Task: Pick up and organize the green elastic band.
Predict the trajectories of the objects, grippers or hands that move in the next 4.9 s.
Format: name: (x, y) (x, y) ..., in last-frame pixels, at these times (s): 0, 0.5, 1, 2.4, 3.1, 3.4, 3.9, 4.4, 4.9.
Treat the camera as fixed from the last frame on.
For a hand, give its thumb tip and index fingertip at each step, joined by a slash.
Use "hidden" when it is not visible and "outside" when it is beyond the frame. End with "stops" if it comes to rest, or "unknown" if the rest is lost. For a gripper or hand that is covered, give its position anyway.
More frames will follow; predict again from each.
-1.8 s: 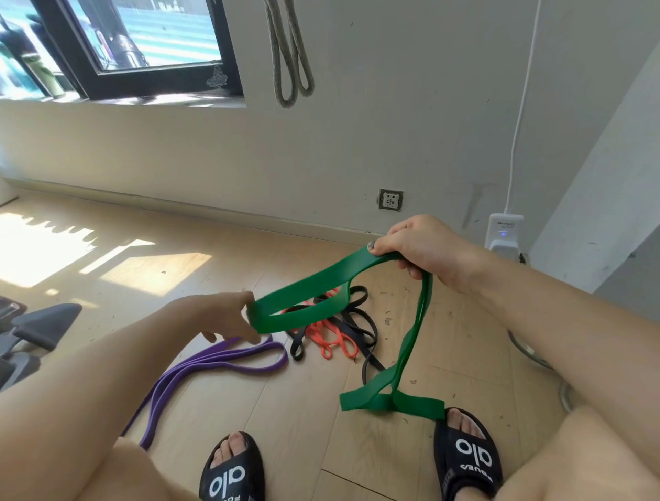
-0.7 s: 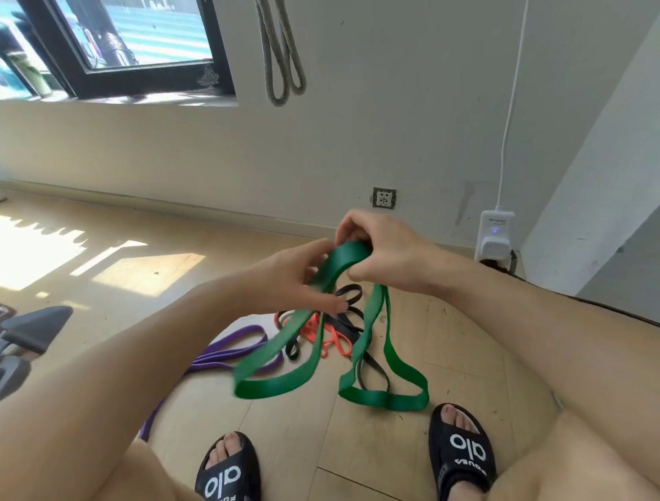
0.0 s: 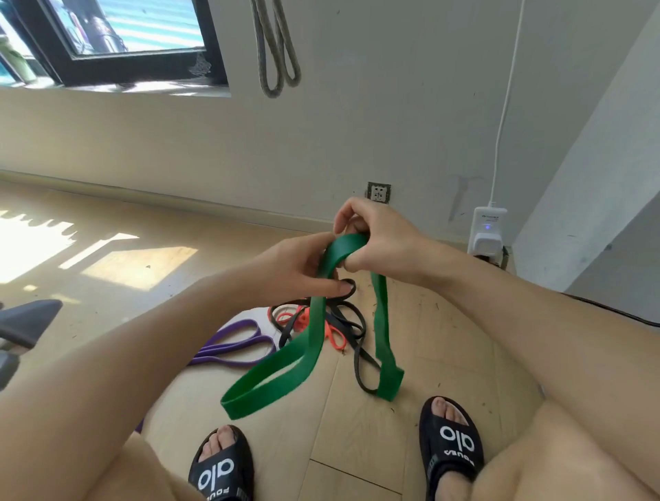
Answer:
green elastic band: (330, 294) (343, 309) (322, 308) (333, 299) (337, 284) (329, 290) (332, 291) (338, 305) (334, 294)
left hand: (351, 291)/(354, 263) (342, 285)/(347, 263) (326, 275)/(334, 263) (364, 282)/(353, 251) (336, 265)/(336, 249) (333, 257)/(327, 248) (348, 274)/(345, 242) (380, 282)/(362, 264) (353, 280)/(346, 274)
right hand: (352, 266)/(338, 234) (336, 260)/(333, 228) (324, 261)/(325, 237) (330, 191)/(341, 174) (342, 248)/(333, 214) (338, 236)/(338, 197) (322, 231)/(321, 192) (314, 196)/(333, 188) (391, 186)/(400, 182)

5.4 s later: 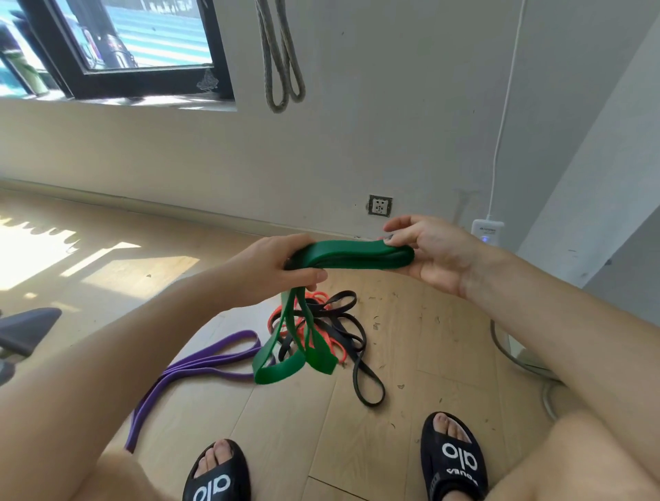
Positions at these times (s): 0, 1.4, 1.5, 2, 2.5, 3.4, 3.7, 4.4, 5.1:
green elastic band: (315, 284) (285, 296) (276, 300) (199, 345) (164, 435) (194, 431) (187, 428) (183, 421) (199, 418)
left hand: (327, 273)/(326, 265) (284, 298)/(274, 308) (282, 306)/(266, 313) (167, 370)/(176, 364) (140, 457)/(137, 459) (148, 482)/(140, 462) (126, 479)/(123, 465) (160, 461)/(131, 428) (195, 412)/(189, 410)
right hand: (386, 246)/(381, 230) (370, 266)/(373, 262) (370, 279)/(371, 280) (311, 311)/(312, 308) (245, 385)/(249, 378) (253, 411)/(245, 395) (239, 396)/(240, 386) (221, 404)/(226, 383) (237, 403)/(232, 379)

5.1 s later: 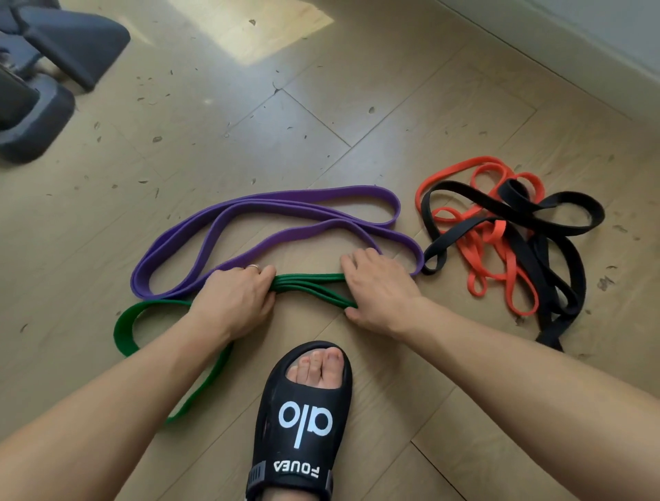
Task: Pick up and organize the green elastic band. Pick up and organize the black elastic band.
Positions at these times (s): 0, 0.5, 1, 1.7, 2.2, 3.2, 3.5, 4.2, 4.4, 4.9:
green elastic band: (284, 287) (270, 293) (250, 300) (273, 301) hidden hidden hidden hidden hidden hidden
black elastic band: (526, 232) (526, 232) (526, 232) (527, 236) (531, 259) outside outside outside outside outside
left hand: (282, 285)/(274, 276) (270, 279)/(252, 257) (222, 264)/(205, 254) (349, 259)/(337, 253) (462, 242)/(461, 221) unknown
right hand: (342, 302)/(342, 262) (337, 297)/(340, 270) (332, 251)/(332, 239) (448, 242)/(443, 211) (507, 219)/(509, 200) unknown

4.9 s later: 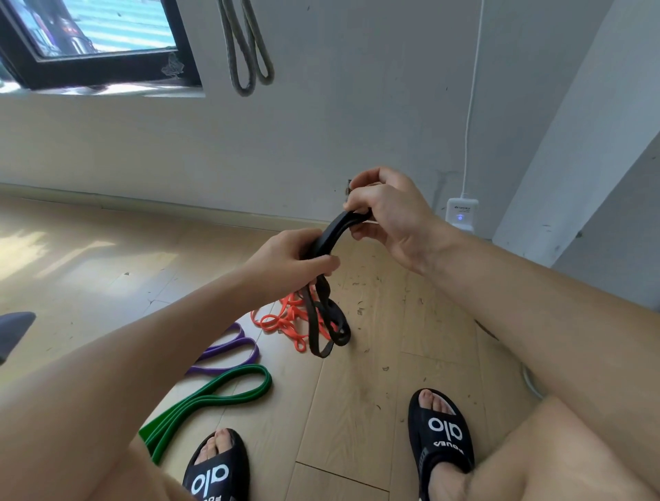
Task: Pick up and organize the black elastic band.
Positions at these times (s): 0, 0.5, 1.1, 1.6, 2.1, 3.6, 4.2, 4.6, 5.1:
black elastic band: (325, 279) (323, 271) (325, 273) (315, 259) (325, 274) (324, 267) (306, 283) (299, 284) (303, 271)
left hand: (339, 261)/(328, 266) (341, 246)/(334, 248) (347, 253)/(329, 260) (328, 240)/(325, 242) (343, 259)/(335, 262) (328, 245)/(312, 258) (313, 266)/(304, 265) (312, 243)/(306, 245) (311, 257)/(297, 265)
right hand: (348, 205)/(350, 190) (367, 208)/(360, 192) (333, 191)/(340, 195) (377, 199)/(377, 201) (309, 205)/(322, 230) (357, 190)/(358, 198) (318, 196)/(327, 198) (321, 203)/(320, 247) (325, 191)/(355, 220)

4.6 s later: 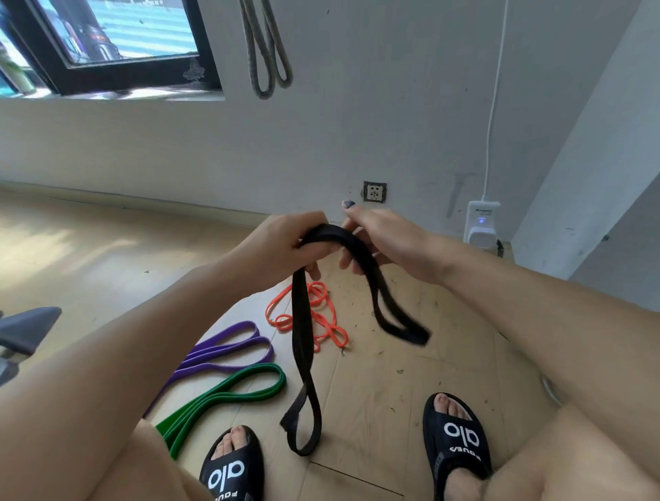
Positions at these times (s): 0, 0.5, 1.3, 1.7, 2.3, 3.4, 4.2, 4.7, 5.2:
black elastic band: (320, 284) (324, 272) (328, 269) (332, 282) (333, 272) (325, 263) (333, 261) (309, 286) (329, 270)
left hand: (333, 244)/(326, 246) (330, 258)/(317, 266) (322, 252)/(310, 255) (328, 258)/(318, 258) (320, 230)/(316, 239) (323, 188)/(319, 203) (320, 205)/(305, 207) (323, 221)/(309, 226) (313, 214)/(301, 223)
right hand: (341, 204)/(340, 248) (346, 192)/(376, 221) (339, 190)/(369, 223) (325, 209)/(363, 239) (339, 213)/(343, 264) (302, 271)/(308, 255) (315, 265)/(322, 250) (314, 259)/(339, 257) (327, 271)/(350, 270)

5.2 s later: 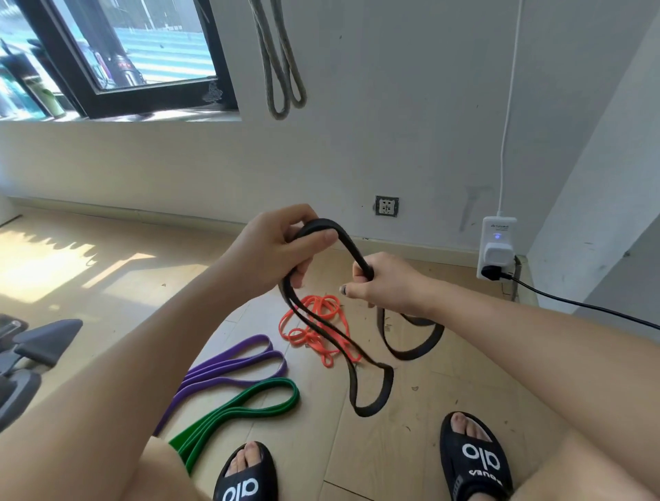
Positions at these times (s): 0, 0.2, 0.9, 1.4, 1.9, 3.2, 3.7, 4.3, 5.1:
black elastic band: (345, 289) (340, 286) (339, 312) (341, 306) (337, 303) (370, 354) (366, 337) (336, 327) (336, 322)
left hand: (330, 235)/(319, 244) (326, 232)/(316, 241) (342, 248)/(329, 260) (350, 228)/(341, 248) (356, 210)/(338, 229) (358, 345)/(344, 312) (344, 316)/(341, 310) (325, 309)/(318, 306) (324, 299)/(320, 296)
right hand: (343, 289)/(365, 288) (355, 266)/(379, 279) (336, 285)/(352, 298) (341, 315)/(338, 283) (292, 319)/(311, 292) (347, 322)/(341, 316) (352, 326)/(347, 303) (359, 320)/(345, 304) (352, 320)/(349, 306)

